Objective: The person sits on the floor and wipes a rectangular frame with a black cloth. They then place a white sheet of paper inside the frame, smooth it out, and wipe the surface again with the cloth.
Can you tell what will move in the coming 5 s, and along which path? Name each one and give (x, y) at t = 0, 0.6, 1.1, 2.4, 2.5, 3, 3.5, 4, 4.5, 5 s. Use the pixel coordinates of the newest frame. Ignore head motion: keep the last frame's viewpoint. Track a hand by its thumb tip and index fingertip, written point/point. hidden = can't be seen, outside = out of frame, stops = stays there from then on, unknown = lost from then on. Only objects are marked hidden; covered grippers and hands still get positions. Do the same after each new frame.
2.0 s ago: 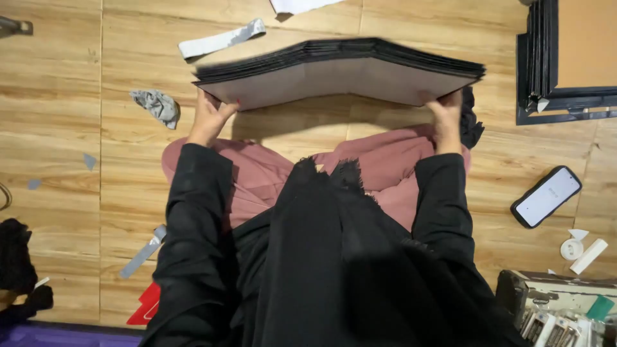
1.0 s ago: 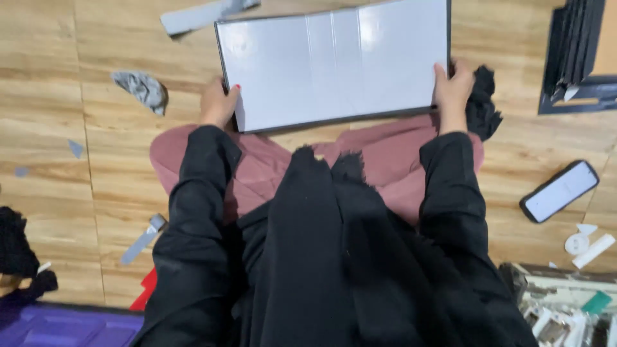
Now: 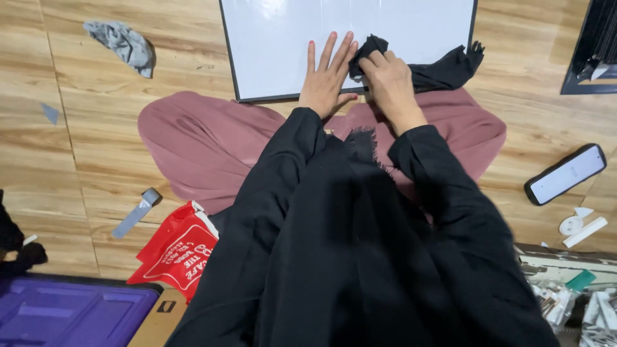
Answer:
black cloth: (429, 70) (436, 80) (422, 70) (441, 77) (450, 76) (465, 64) (507, 81) (473, 78) (497, 92) (475, 78)
right hand: (372, 64)/(364, 65) (384, 92)/(383, 95) (368, 60)/(362, 62) (391, 104)/(392, 106) (405, 109)/(404, 101) (415, 51)/(412, 49) (465, 93)/(461, 93) (431, 59)/(426, 63) (463, 83)/(461, 78) (440, 70)/(435, 75)

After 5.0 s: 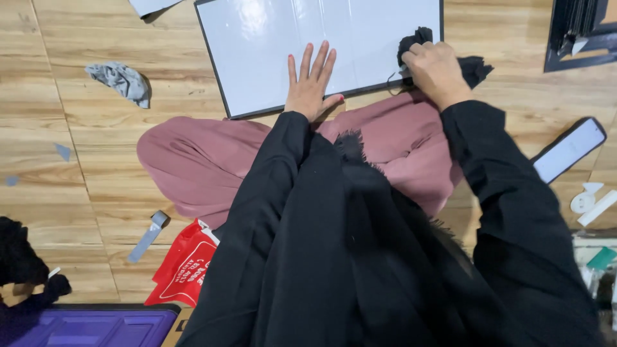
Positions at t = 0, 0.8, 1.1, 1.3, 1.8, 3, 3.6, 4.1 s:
black cloth: (453, 66) (445, 75) (449, 56) (425, 63) (491, 14) outside outside outside
left hand: (344, 97)/(334, 52) (343, 96)/(334, 52) (343, 97)/(333, 53) (344, 96)/(333, 52) (326, 61)/(317, 26) stops
right hand: (419, 63)/(415, 69) (389, 85)/(389, 83) (445, 54)/(450, 37) (368, 68)/(364, 57) outside outside outside outside

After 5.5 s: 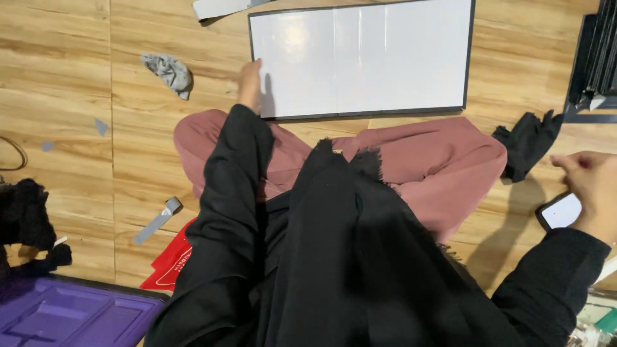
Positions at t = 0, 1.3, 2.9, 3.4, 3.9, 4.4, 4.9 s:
stack of black-edged white-lined covers: (361, 61) outside stops
black-edged brown cardboard cover: hidden (478, 81) (369, 62) (374, 55) stops
white paper sheet: hidden hidden hidden outside (383, 11) (376, 55) (373, 70)
left hand: (258, 60)/(261, 63) (420, 67)/(410, 60) unknown
right hand: (552, 153)/(561, 167) (378, 134)/(394, 128) (468, 31)/(504, 9) outside (581, 35)/(589, 46) (533, 16)/(543, 15) (488, 26)/(495, 27)

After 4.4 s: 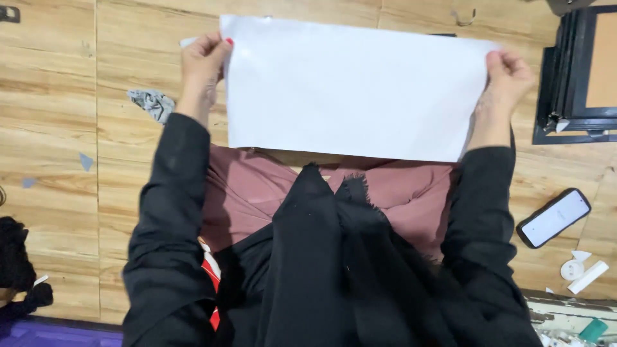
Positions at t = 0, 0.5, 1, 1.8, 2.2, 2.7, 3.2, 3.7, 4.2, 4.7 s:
left hand: (230, 42)/(228, 41) (249, 75)/(246, 78) (251, 66)/(249, 70) (251, 70)/(245, 76) (250, 68)/(245, 74) (248, 69)/(244, 74) (248, 57)/(247, 60) (248, 61)/(246, 64) (248, 67)/(244, 69) (252, 66)/(248, 67)
right hand: (490, 53)/(499, 53) (453, 57)/(459, 59) (457, 49)/(460, 51) (453, 50)/(460, 56) (450, 51)/(456, 55) (452, 48)/(456, 55) (452, 49)/(456, 52) (453, 50)/(456, 53) (450, 53)/(456, 56) (453, 54)/(458, 60)

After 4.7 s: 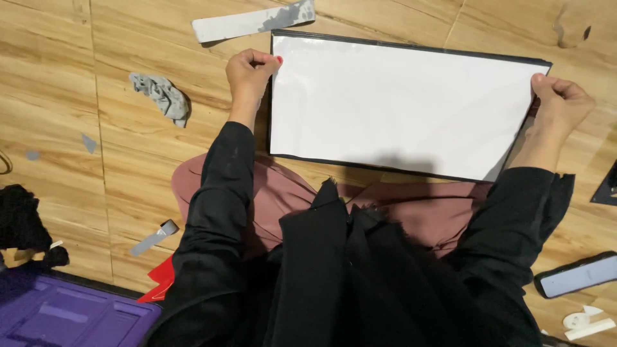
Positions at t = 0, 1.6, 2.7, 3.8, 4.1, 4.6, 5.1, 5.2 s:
white paper sheet: (397, 108) (397, 108) (391, 122) (388, 113) (388, 113) (403, 117) (391, 129) (390, 124)
left hand: (279, 61)/(274, 63) (279, 58)/(275, 65) (272, 71)/(267, 77) (277, 62)/(270, 72) (279, 61)/(273, 71) (268, 70)/(260, 75) (270, 80)/(263, 88) (274, 79)/(268, 85)
right hand: (537, 74)/(541, 85) (539, 70)/(555, 73) (552, 88)/(556, 97) (547, 74)/(554, 108) (545, 75)/(550, 105) (604, 110)/(599, 114) (553, 95)/(555, 105) (540, 90)/(542, 98)

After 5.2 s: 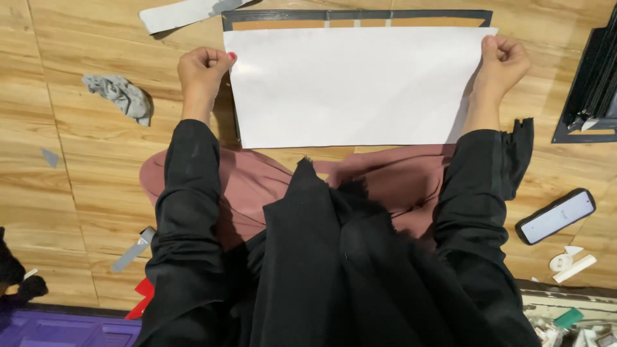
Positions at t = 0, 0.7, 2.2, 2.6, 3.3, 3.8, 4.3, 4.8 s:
left hand: (232, 56)/(227, 63) (234, 47)/(228, 55) (235, 48)/(224, 60) (238, 47)/(228, 54) (235, 48)/(225, 55) (219, 40)/(214, 52) (326, 87)/(308, 44) (262, 53)/(206, 41)
right hand: (490, 37)/(493, 43) (486, 31)/(490, 42) (487, 34)/(490, 36) (493, 31)/(494, 35) (482, 31)/(487, 39) (494, 48)/(499, 36) (391, 73)/(431, 50) (481, 67)/(526, 72)

